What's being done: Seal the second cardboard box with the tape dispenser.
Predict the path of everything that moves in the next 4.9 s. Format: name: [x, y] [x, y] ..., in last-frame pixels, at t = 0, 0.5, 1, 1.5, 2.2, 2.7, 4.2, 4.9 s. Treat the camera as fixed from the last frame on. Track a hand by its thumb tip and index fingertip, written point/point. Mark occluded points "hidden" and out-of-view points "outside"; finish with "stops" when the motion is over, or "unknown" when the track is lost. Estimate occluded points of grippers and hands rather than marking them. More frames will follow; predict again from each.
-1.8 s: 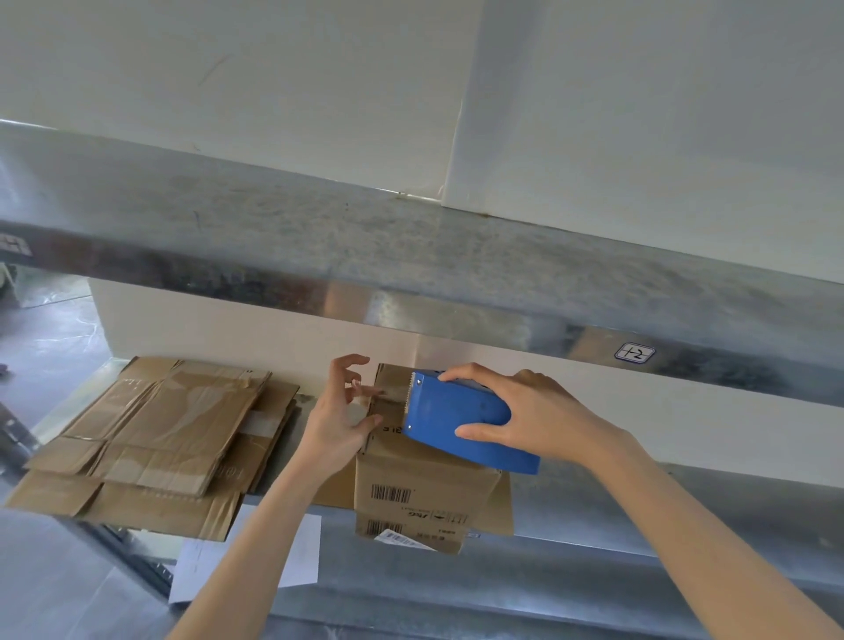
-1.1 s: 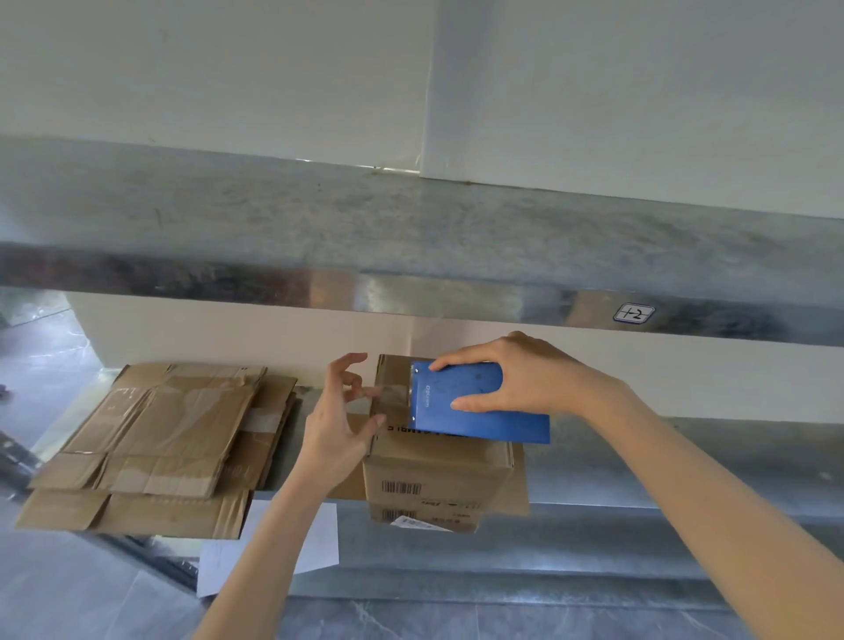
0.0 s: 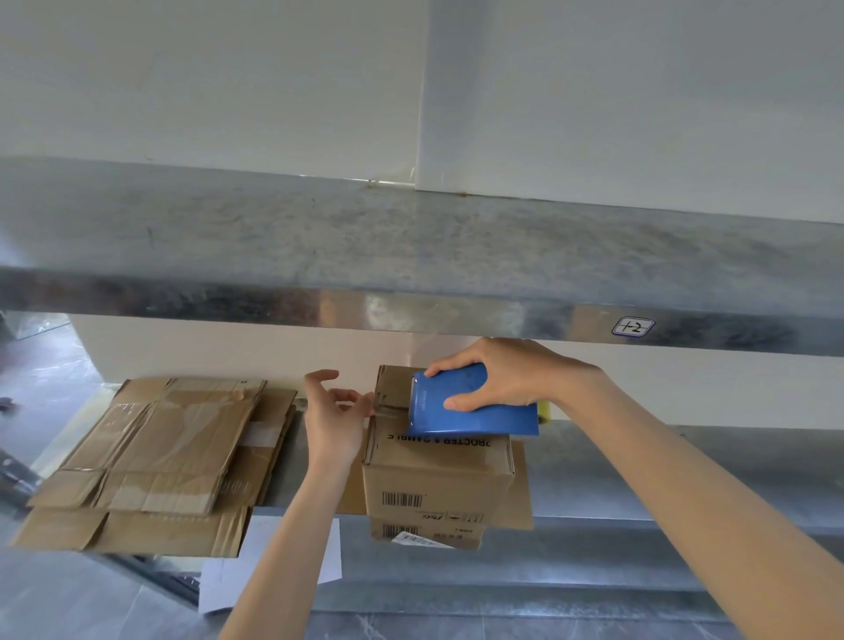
blue tape dispenser: [471, 402] [470, 404] [468, 403] [472, 400] [511, 401] [619, 421] [558, 446] [572, 448]
left hand: [367, 393]/[339, 373] [364, 397]/[349, 379] [368, 397]/[343, 396] [399, 418]/[408, 376] [416, 410]/[413, 380] [421, 424]/[409, 380] [415, 424]/[412, 384] [433, 429]/[415, 378]
right hand: [441, 398]/[422, 366] [439, 399]/[420, 367] [437, 395]/[419, 365] [437, 395]/[420, 364] [477, 396]/[457, 367] [591, 414]/[569, 380] [547, 452]/[559, 420] [449, 435]/[437, 393]

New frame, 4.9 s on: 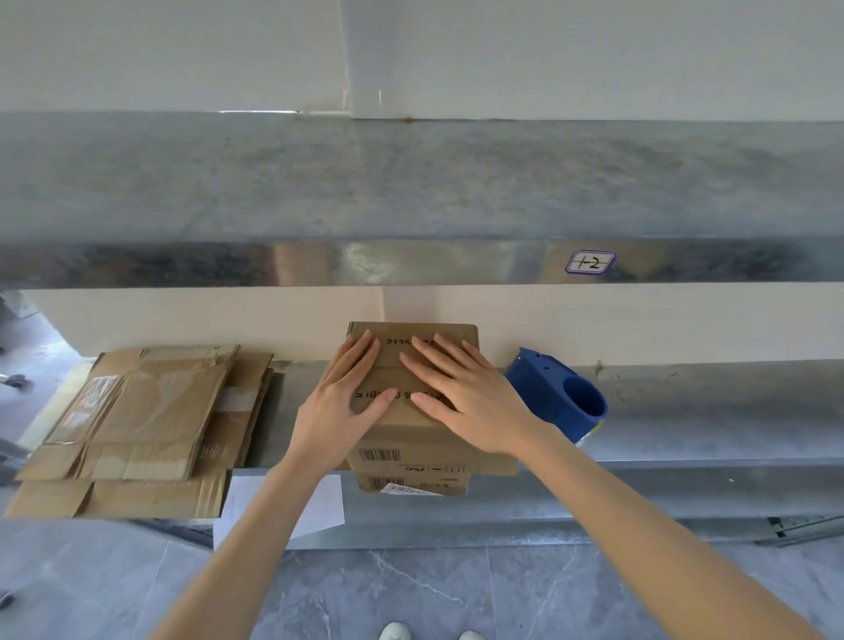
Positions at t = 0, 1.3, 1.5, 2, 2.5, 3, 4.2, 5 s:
left hand: [396, 386]/[380, 334] [397, 396]/[342, 334] [399, 390]/[340, 331] [393, 397]/[395, 355] [398, 417]/[397, 356] [400, 414]/[378, 333] [400, 400]/[365, 382] [441, 444]/[394, 400]
right hand: [415, 391]/[404, 349] [444, 364]/[474, 322] [446, 362]/[479, 319] [429, 378]/[412, 359] [419, 391]/[408, 358] [422, 384]/[419, 333] [467, 377]/[448, 349] [547, 403]/[536, 358]

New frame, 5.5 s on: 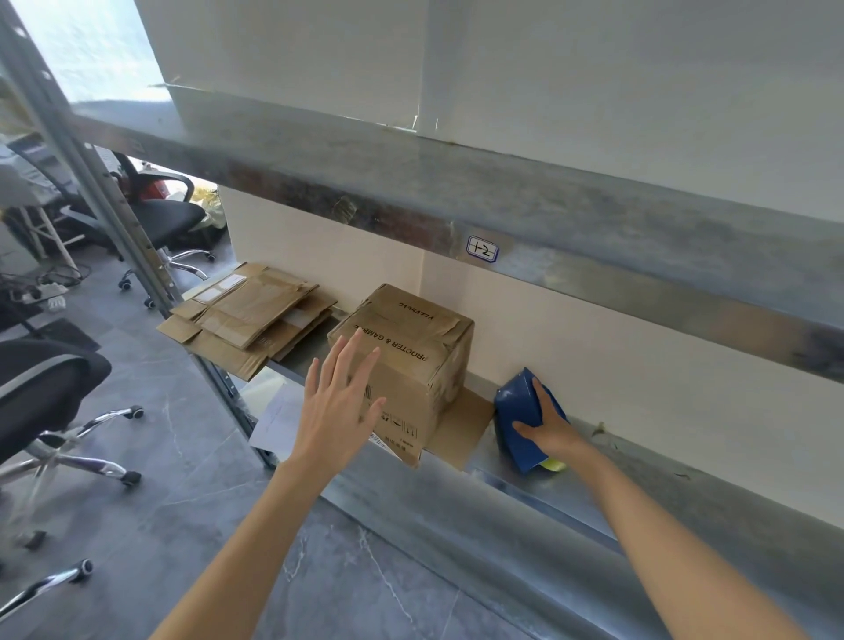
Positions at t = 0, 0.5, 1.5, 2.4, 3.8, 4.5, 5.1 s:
blue tape dispenser: [529, 420] [526, 401] [546, 441] [536, 399] [502, 384] stops
left hand: [383, 395]/[374, 347] [406, 383]/[407, 346] [443, 431]/[481, 411] [426, 390]/[427, 357] [421, 381]/[422, 357] [418, 391]/[420, 357] [433, 398]/[431, 371]
right hand: [512, 422]/[536, 376] [514, 404]/[523, 356] [545, 469]/[520, 411] [531, 415]/[514, 360] [504, 402]/[481, 349] stops

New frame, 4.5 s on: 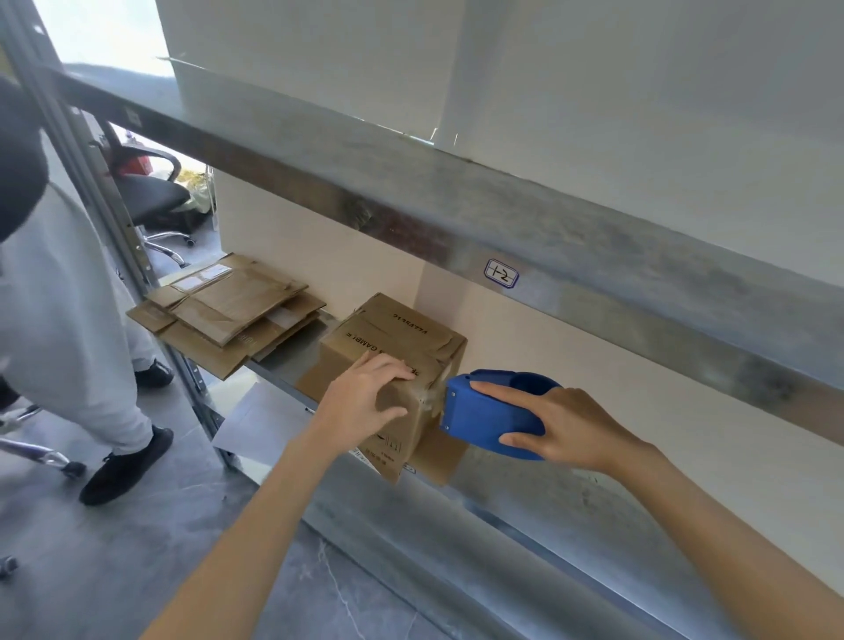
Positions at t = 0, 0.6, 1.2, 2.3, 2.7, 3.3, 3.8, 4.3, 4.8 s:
blue tape dispenser: [502, 413] [510, 418] [442, 430] [514, 402] [516, 401] [457, 394] [481, 389] [458, 389] [471, 411]
Procter & Gamble cardboard box: [392, 379] [394, 380] [376, 396] [379, 398] [377, 399] [356, 403] stops
left hand: [407, 409]/[414, 373] [422, 417]/[423, 389] [368, 432]/[384, 381] [375, 432]/[375, 377] [367, 434]/[369, 379] [343, 431]/[345, 384] [335, 435]/[338, 387] stops
right hand: [501, 429]/[484, 375] [497, 431]/[479, 373] [437, 431]/[415, 376] [502, 410]/[479, 356] [512, 417]/[486, 363] [470, 418]/[448, 362] [495, 411]/[472, 357] [449, 402]/[430, 348] [460, 411]/[463, 368]

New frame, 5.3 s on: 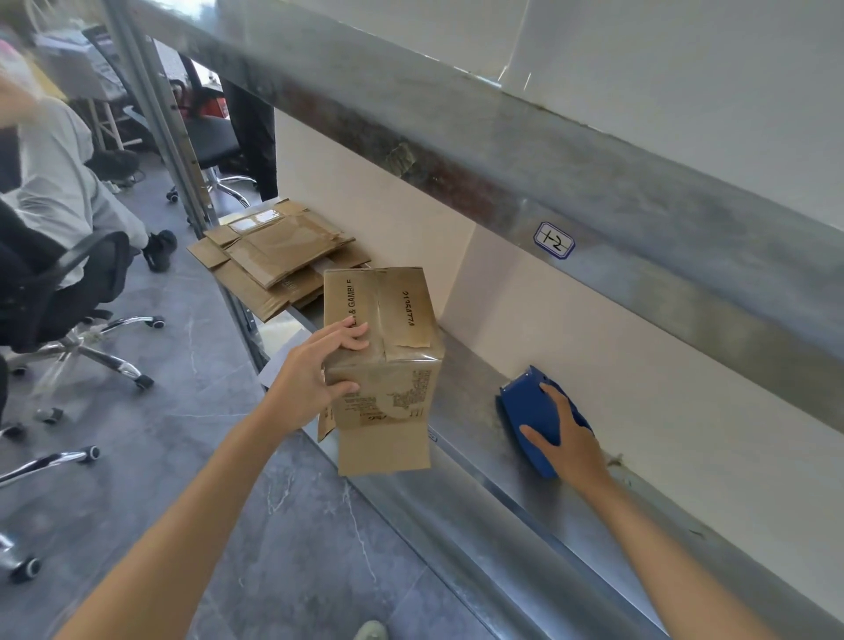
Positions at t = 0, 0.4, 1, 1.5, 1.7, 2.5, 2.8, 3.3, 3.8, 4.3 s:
left hand: [362, 391]/[366, 345] [375, 390]/[371, 346] [371, 377]/[368, 344] [354, 353]/[361, 334] [346, 355]/[354, 332] [324, 360]/[349, 338] [324, 362]/[347, 342] [313, 374]/[342, 346] [320, 371]/[337, 352] [337, 368]/[340, 350]
right hand: [522, 424]/[541, 385] [535, 394]/[548, 364] [401, 368]/[401, 329] [403, 351]/[402, 333] [404, 335]/[399, 332] [429, 346]/[408, 324] [430, 346]/[407, 326] [438, 361]/[410, 324] [429, 349]/[402, 330] [397, 389]/[397, 331]

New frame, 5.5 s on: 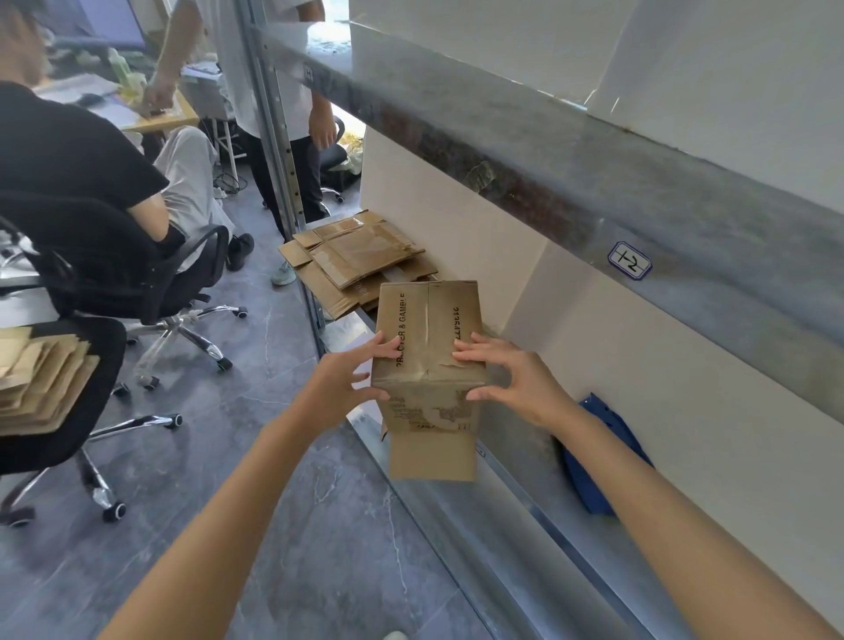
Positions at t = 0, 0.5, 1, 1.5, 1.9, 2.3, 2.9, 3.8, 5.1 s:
Procter & Gamble cardboard box: [429, 376] [431, 376] [464, 358] [449, 346] [446, 342] [454, 346] [458, 346] [459, 347] [411, 341]
left hand: [388, 395]/[398, 350] [390, 393]/[399, 351] [440, 393]/[443, 351] [413, 320]/[414, 270] [424, 331]/[422, 290] [441, 345]/[446, 285] [443, 355]/[458, 280] [441, 353]/[457, 282] [394, 352]/[377, 295]
right hand: [466, 399]/[455, 351] [466, 391]/[464, 343] [519, 346]/[510, 319] [497, 332]/[516, 315] [482, 344]/[531, 324] [450, 358]/[543, 323] [454, 360]/[544, 325] [463, 364]/[530, 330] [440, 340]/[485, 291]

